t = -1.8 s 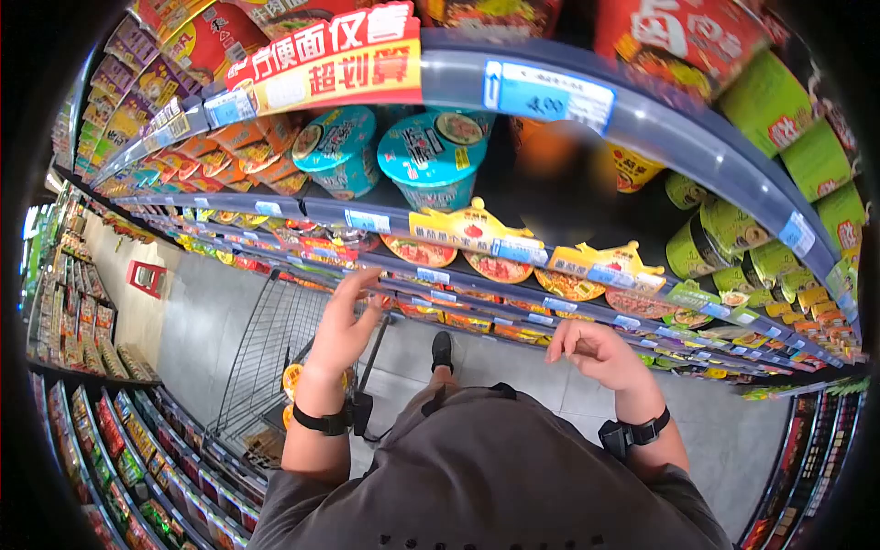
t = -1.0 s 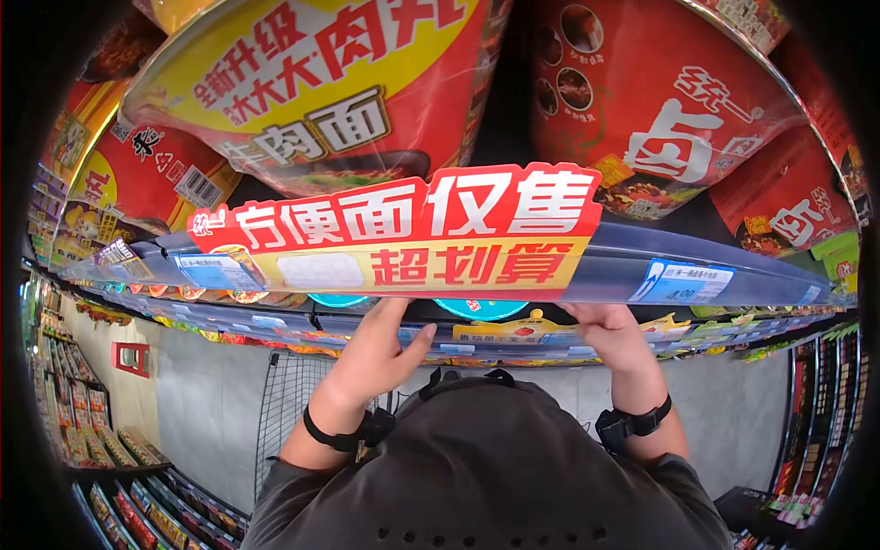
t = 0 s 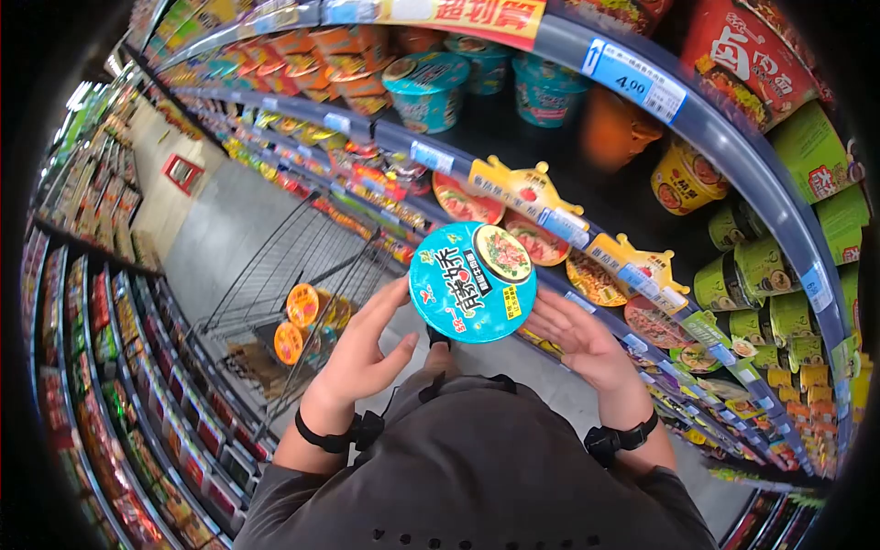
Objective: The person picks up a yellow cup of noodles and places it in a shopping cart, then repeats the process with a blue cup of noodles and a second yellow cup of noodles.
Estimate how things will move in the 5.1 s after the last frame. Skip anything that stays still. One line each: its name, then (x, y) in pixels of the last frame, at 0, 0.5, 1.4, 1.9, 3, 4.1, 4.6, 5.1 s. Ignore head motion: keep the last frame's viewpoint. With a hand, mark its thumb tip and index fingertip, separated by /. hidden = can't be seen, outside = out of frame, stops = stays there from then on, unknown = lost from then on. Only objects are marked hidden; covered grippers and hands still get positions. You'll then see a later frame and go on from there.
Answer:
teal noodle cup: (472, 282) (393, 357) (185, 393) (195, 345) (301, 312) (289, 315) (289, 315) hidden
left hand: (410, 339)/(413, 276) (360, 404)/(350, 354) (198, 429)/(177, 397) (199, 368)/(190, 347) (298, 321)/(302, 330) (219, 353)/(221, 343) (226, 379)/(227, 366) (261, 338)/(266, 319)
right hand: (565, 363)/(539, 291) (504, 408)/(461, 351) (232, 397)/(220, 373) (224, 343)/(224, 332) (298, 292)/(303, 298) (310, 272)/(313, 273) (368, 341)/(366, 336) (458, 376)/(452, 364)

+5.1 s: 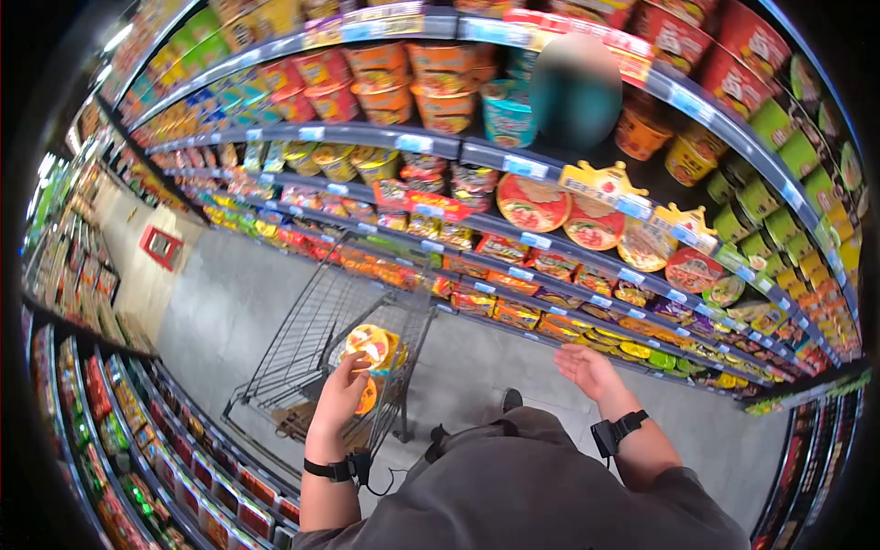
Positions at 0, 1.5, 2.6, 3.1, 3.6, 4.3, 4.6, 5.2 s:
teal noodle cup: (509, 113) (509, 113) (532, 112) (573, 207) (561, 304) (322, 453) (283, 468) (278, 384)
left hand: (367, 376)/(366, 355) (480, 152)/(474, 124) (497, 136)/(492, 96) (542, 250)/(535, 199) (541, 361)/(526, 307) (328, 496)/(296, 465) (292, 508)/(266, 482) (275, 402)/(266, 392)
right hand: (574, 354)/(563, 348) (616, 175)/(590, 151) (598, 138)/(577, 111) (653, 241)/(612, 204) (642, 320)/(597, 286) (379, 451)/(348, 421) (317, 464)/(303, 438) (291, 365)/(292, 359)

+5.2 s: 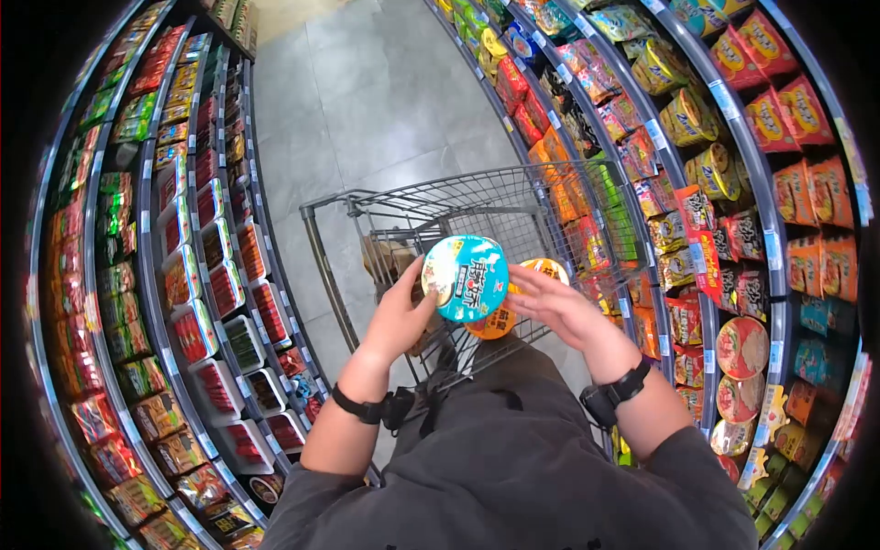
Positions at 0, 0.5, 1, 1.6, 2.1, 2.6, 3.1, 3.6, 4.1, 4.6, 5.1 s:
teal noodle cup: (465, 279) (483, 246) (482, 254) stops
yellow-orange noodle cup: (492, 322) (492, 322) (492, 322) (488, 309) (473, 323) (504, 435) (619, 475) (707, 497) (747, 496) (791, 467) (789, 445)
left hand: (440, 296)/(426, 259) (467, 249)/(459, 251) (466, 260)/(457, 261) (467, 303)/(465, 292) (448, 325)/(442, 296) (484, 486)/(477, 404) (604, 514)/(623, 410) (693, 523)/(739, 466) (736, 503)/(761, 481) (780, 469)/(806, 449) (787, 439)/(805, 422)
right hand: (529, 298)/(510, 267) (505, 237)/(499, 239) (510, 239)/(502, 239) (514, 328)/(505, 328) (509, 332)/(497, 329) (571, 443)/(558, 436) (658, 528)/(672, 487) (692, 524)/(709, 491) (722, 529)/(741, 504) (766, 497)/(785, 478) (782, 464)/(795, 451)

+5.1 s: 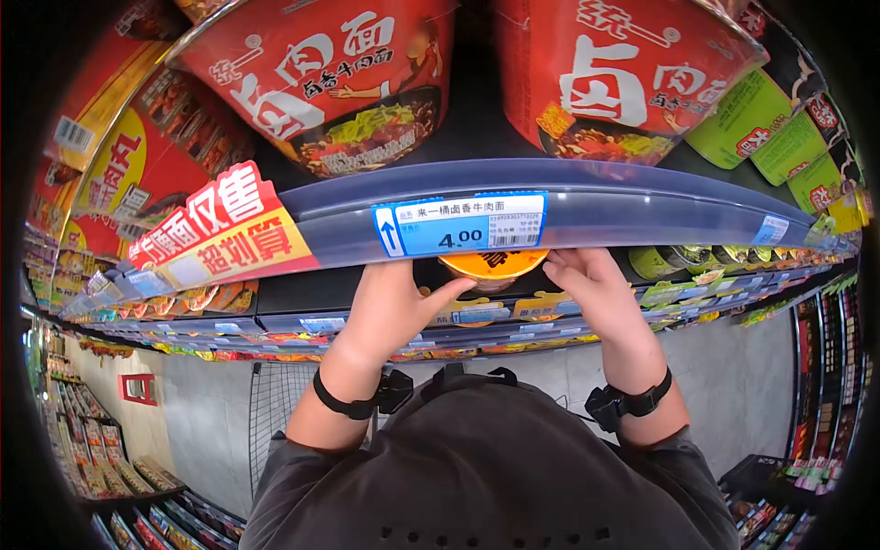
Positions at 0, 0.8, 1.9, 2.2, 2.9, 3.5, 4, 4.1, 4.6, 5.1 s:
yellow-orange noodle cup: (492, 265) (480, 238) stops
yellow-orange noodle cup: (315, 464) (315, 464) (315, 464) (315, 464) (315, 464) (315, 464) (314, 464) (316, 463) (310, 467) (282, 509)
left hand: (465, 287)/(437, 227) (432, 313)/(410, 252) (362, 538)/(339, 524) outside outside (294, 529)/(285, 520) (310, 484)/(311, 481) (310, 481)/(311, 478) (302, 483)/(303, 480) (278, 534)/(263, 518)
right hand: (547, 274)/(538, 217) (595, 300)/(582, 239) (525, 465)/(505, 455) (426, 509)/(414, 503) outside/(327, 549) (304, 475)/(305, 476) (319, 455)/(325, 456) (321, 457)/(328, 458) (315, 457)/(323, 459) (283, 491)/(290, 495)

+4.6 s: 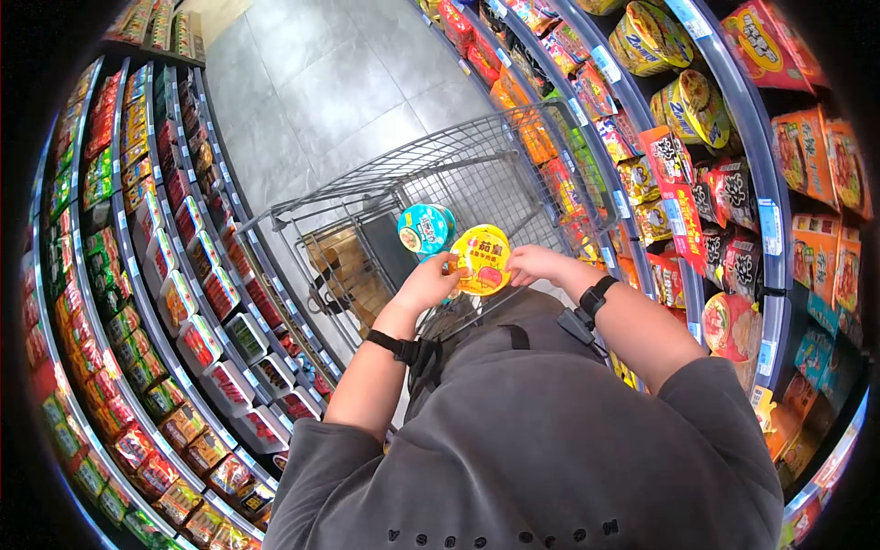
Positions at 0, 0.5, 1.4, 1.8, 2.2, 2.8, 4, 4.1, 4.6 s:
yellow-orange noodle cup: (481, 260) (459, 332) (517, 540) (627, 534) (671, 535) (736, 537) (786, 479) (784, 471) (790, 470)
left hand: (464, 273)/(455, 261) (416, 357)/(414, 311) (492, 545)/(519, 482) (601, 544)/(652, 499) (643, 539)/(694, 518) (711, 533)/(742, 511) (779, 459)/(794, 448) (776, 456)/(798, 442) (741, 483)/(772, 475)
right hand: (507, 264)/(504, 270) (511, 320)/(506, 329) outside/(552, 543) (620, 548)/(635, 526) (642, 549)/(671, 526) outside/(728, 530) (760, 500)/(782, 486) (758, 503)/(779, 486) (707, 533)/(720, 515)

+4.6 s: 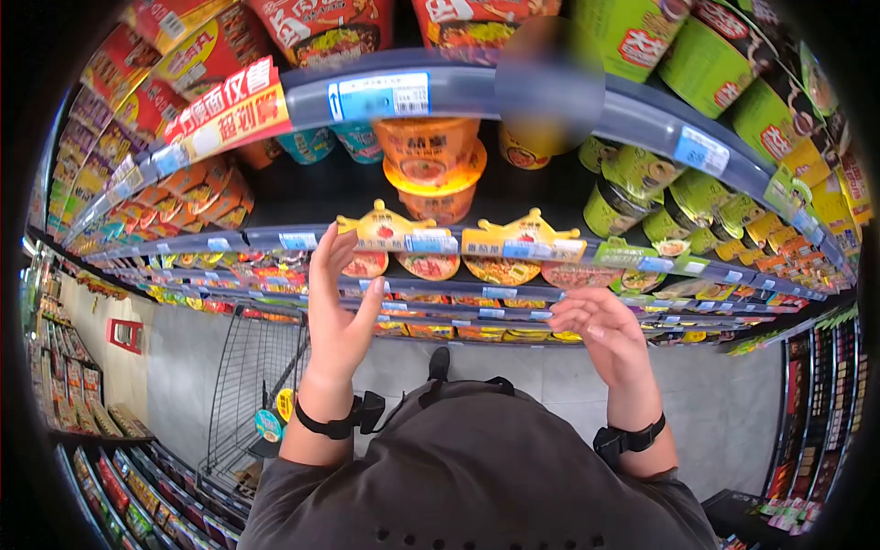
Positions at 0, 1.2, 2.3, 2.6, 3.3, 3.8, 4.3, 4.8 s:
teal noodle cup: (268, 425) (268, 425) (268, 425) (268, 425) (267, 427) (240, 444) (211, 494) (227, 508)
left hand: (378, 282)/(337, 224) (271, 526)/(242, 510) (234, 504)/(223, 495) (254, 469)/(249, 464) (265, 436)/(269, 436) (231, 458)/(227, 452) (212, 515)/(189, 493) (242, 533)/(204, 491)
right hand: (595, 329)/(569, 291) (370, 477)/(356, 462) (241, 462)/(240, 460) (246, 429)/(249, 430) (265, 420)/(271, 420) (242, 427)/(247, 434) (201, 467)/(201, 472) (225, 511)/(223, 502)

